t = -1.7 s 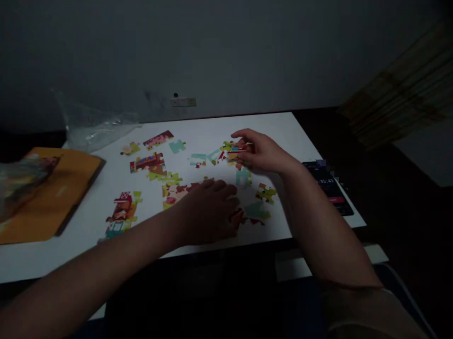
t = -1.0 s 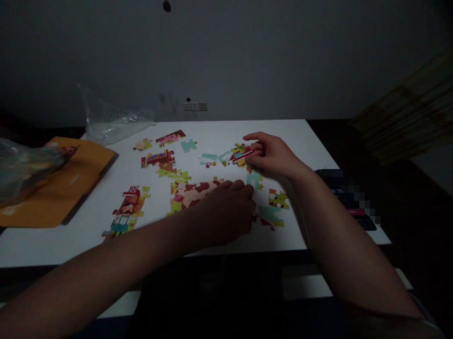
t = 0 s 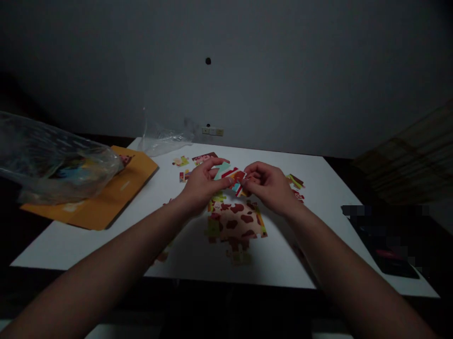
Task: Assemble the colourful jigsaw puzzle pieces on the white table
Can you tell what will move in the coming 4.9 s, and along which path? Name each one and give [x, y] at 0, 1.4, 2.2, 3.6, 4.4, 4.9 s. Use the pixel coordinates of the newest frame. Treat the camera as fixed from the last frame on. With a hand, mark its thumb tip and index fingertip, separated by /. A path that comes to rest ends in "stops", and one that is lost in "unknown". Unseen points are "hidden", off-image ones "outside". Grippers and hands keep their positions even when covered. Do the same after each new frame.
red barn roof puzzle piece: [233, 179] [228, 189] [233, 179] [254, 168] [250, 170] [250, 170]
left hand: [238, 183]/[228, 167] [231, 199]/[232, 180] [227, 185]/[222, 173] unknown
right hand: [238, 185]/[243, 179] [233, 193]/[235, 187] [238, 182]/[244, 177] [259, 167]/[268, 164] [255, 171]/[263, 166] [255, 171]/[263, 167]

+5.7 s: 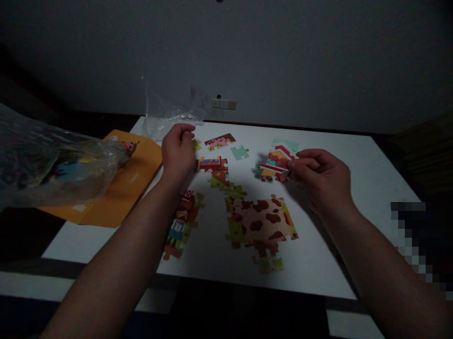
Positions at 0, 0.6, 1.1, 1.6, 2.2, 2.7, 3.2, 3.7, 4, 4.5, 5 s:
red barn roof puzzle piece: [279, 161] [272, 167] [217, 145] [211, 149] [219, 146] [221, 145] [225, 145] [225, 145] [227, 147] [229, 152] [229, 155]
red barn wall puzzle section: [213, 166] [213, 166] [213, 166] [213, 166] [220, 167] [222, 166] [226, 165] [227, 166] [228, 168] stops
left hand: [185, 135]/[194, 131] [192, 145]/[196, 138] [202, 152]/[207, 147] [205, 155]/[202, 147] [209, 160]/[210, 152] [211, 161]/[214, 157] [220, 159]/[223, 159] [222, 161]/[223, 160] [221, 162]/[223, 162] [236, 176]/[229, 153] [236, 176]/[229, 152]
right hand: [285, 163]/[297, 157] [284, 175]/[283, 168] [218, 147]/[227, 139] [217, 154]/[218, 144] [228, 150]/[225, 141] [229, 149]/[227, 139] [232, 149]/[230, 138] [235, 149]/[230, 139] [233, 147]/[232, 144] [237, 140]/[226, 137] [232, 146]/[221, 139]

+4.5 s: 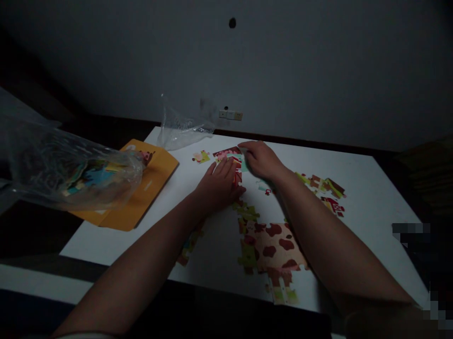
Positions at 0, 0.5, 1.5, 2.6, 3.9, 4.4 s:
red barn roof puzzle piece: [236, 164] [236, 167] [228, 167] [223, 166] hidden [229, 163]
red barn wall puzzle section: [237, 179] [238, 180] [229, 182] [225, 183] hidden [232, 180]
pink pig puzzle piece: [226, 153] [226, 153] [227, 153] [235, 153] [245, 153] [250, 155]
left hand: [242, 187]/[236, 165] [242, 188]/[236, 163] [233, 192]/[229, 166] [229, 192]/[223, 165] unknown
right hand: [244, 153]/[234, 149] [239, 158]/[229, 151] [245, 169]/[233, 150] [244, 156]/[241, 152] [250, 154]/[250, 154] [252, 158]/[248, 153]

